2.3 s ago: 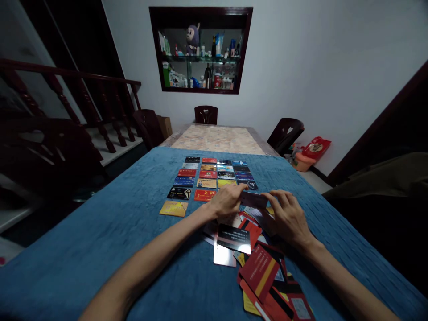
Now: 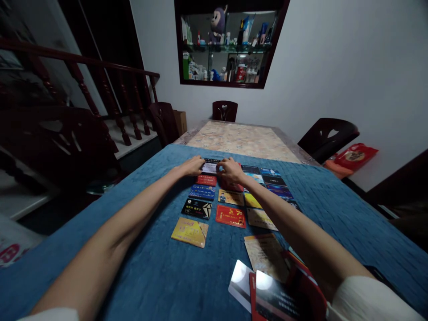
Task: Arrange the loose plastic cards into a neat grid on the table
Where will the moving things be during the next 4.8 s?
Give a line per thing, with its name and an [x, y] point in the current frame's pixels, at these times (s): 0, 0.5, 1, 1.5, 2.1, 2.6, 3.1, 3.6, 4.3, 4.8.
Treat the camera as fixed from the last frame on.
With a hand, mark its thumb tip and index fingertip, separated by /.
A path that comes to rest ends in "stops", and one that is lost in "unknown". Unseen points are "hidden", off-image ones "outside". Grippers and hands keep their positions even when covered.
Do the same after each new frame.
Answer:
left hand: [199, 172]/[204, 167] [199, 173]/[203, 173] [199, 172]/[202, 172] [198, 172]/[202, 173] [202, 167]/[204, 169] [216, 180]/[218, 183] [248, 210]/[250, 213] [263, 248]/[264, 246] [254, 252]/[253, 256] [252, 264]/[250, 261]
right hand: [219, 173]/[217, 170] [218, 174]/[217, 173] [218, 175]/[217, 173] [218, 174]/[217, 173] [229, 172]/[226, 174] [253, 188]/[251, 191] [289, 220]/[285, 223] [296, 252]/[292, 251] [282, 258]/[272, 246] [285, 261]/[275, 251]

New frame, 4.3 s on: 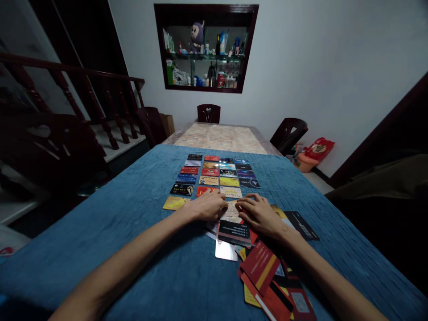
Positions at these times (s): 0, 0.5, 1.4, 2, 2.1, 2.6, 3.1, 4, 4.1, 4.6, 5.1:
beige printed card: [231, 211] [231, 212] [230, 210] [230, 207] [230, 207] [228, 206] [228, 205] [231, 194] [232, 193] [235, 188] [232, 189]
left hand: [221, 212]/[221, 215] [220, 218]/[218, 217] [215, 213]/[215, 217] [216, 207]/[218, 213] [217, 205]/[221, 212] [215, 201]/[219, 208] [217, 203]/[219, 208] [216, 192]/[224, 196] [219, 192]/[225, 195] [222, 191]/[230, 182] [224, 192]/[227, 186]
right hand: [239, 212]/[235, 208] [241, 214]/[237, 211] [240, 215]/[238, 213] [238, 208]/[232, 202] [238, 207]/[231, 203] [241, 206]/[234, 203] [241, 205]/[234, 202] [243, 200]/[235, 188] [243, 199]/[236, 188] [244, 193]/[239, 181] [240, 196]/[237, 184]

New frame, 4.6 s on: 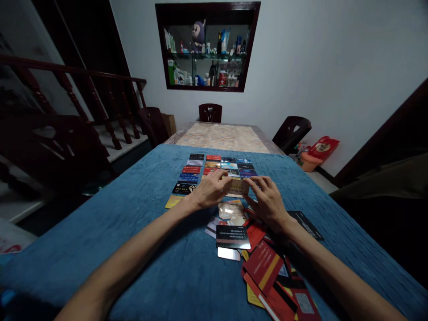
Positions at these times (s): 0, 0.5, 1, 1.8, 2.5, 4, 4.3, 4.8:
left hand: [225, 190]/[232, 181] [226, 191]/[229, 186] [226, 196]/[226, 194] [227, 194]/[226, 195] [227, 195]/[225, 196] [226, 246]/[227, 229] [227, 255]/[228, 229] [224, 246]/[227, 232]
right hand: [246, 192]/[242, 180] [243, 195]/[239, 183] [243, 197]/[240, 190] [242, 197]/[240, 193] [242, 196]/[240, 193] [242, 242]/[238, 228] [244, 252]/[237, 230] [242, 246]/[237, 231]

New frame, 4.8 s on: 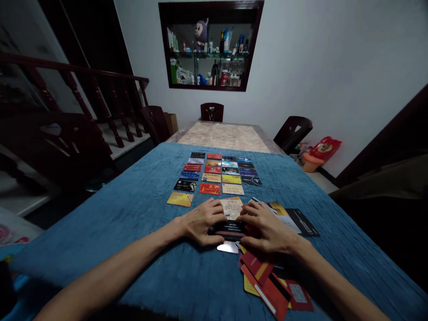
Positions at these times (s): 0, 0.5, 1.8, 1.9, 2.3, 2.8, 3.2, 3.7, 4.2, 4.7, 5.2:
black card with white text: [230, 229] [231, 222] [231, 206] [231, 206] [230, 204] [230, 202] [230, 201] [229, 199] [216, 175] [202, 156] [198, 151]
left hand: [223, 240]/[226, 226] [224, 226]/[222, 223] [216, 205]/[221, 202] [216, 204]/[221, 202] [215, 204]/[221, 201] [215, 202]/[223, 195] [218, 205]/[224, 193] [220, 202]/[225, 189] [207, 180]/[213, 167] [193, 162]/[199, 152] [192, 156]/[195, 151]
right hand: [240, 240]/[236, 226] [242, 227]/[237, 224] [242, 210]/[235, 199] [241, 210]/[235, 200] [241, 209]/[234, 199] [244, 207]/[236, 196] [243, 205]/[236, 193] [240, 204]/[234, 191] [226, 181]/[220, 169] [210, 163]/[207, 154] [205, 156]/[202, 151]

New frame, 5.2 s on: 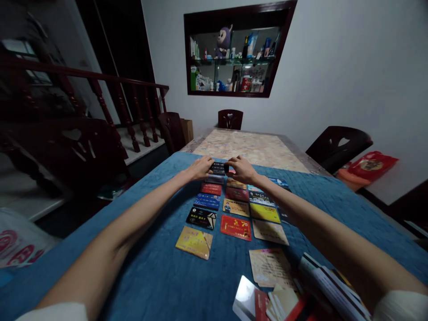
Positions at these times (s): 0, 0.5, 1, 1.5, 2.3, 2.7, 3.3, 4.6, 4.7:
glossy red card: [263, 309] [263, 309] [263, 309] [263, 309] [263, 309] [263, 309] [263, 309] [238, 290] [238, 290]
left hand: [211, 172]/[215, 166] [210, 170]/[214, 168] [210, 172]/[213, 171] [210, 172]/[214, 170] [210, 173]/[216, 169] [218, 183]/[225, 180] [247, 249]/[253, 244] [233, 296]/[234, 284] [236, 300]/[233, 284]
right hand: [228, 174]/[224, 166] [225, 173]/[223, 168] [225, 175]/[222, 170] [225, 175]/[222, 171] [232, 179]/[227, 172] [243, 184]/[237, 180] [258, 213]/[251, 209] [255, 299]/[243, 286] [256, 300]/[242, 283]

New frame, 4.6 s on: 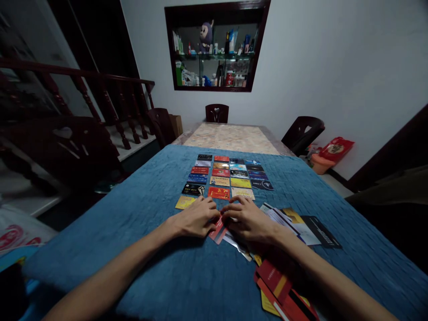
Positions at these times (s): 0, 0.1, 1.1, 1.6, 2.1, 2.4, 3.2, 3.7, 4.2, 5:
glossy red card: [220, 230] [220, 230] [218, 224] [219, 220] [218, 216] [218, 215] [216, 212] [216, 210] [218, 205] [220, 198]
left hand: [215, 228]/[216, 223] [217, 230]/[215, 223] [219, 236]/[216, 223] [212, 227]/[209, 228] [207, 215]/[208, 219] [206, 213]/[209, 217] [205, 208]/[210, 210] [205, 206]/[211, 208] [207, 207]/[214, 198] [207, 202]/[215, 188]
right hand: [229, 227]/[222, 222] [229, 227]/[221, 221] [228, 229]/[221, 221] [227, 219]/[219, 218] [226, 211]/[221, 211] [227, 211]/[223, 211] [227, 215]/[222, 206] [227, 213]/[221, 205] [230, 210]/[223, 199] [229, 204]/[224, 191]

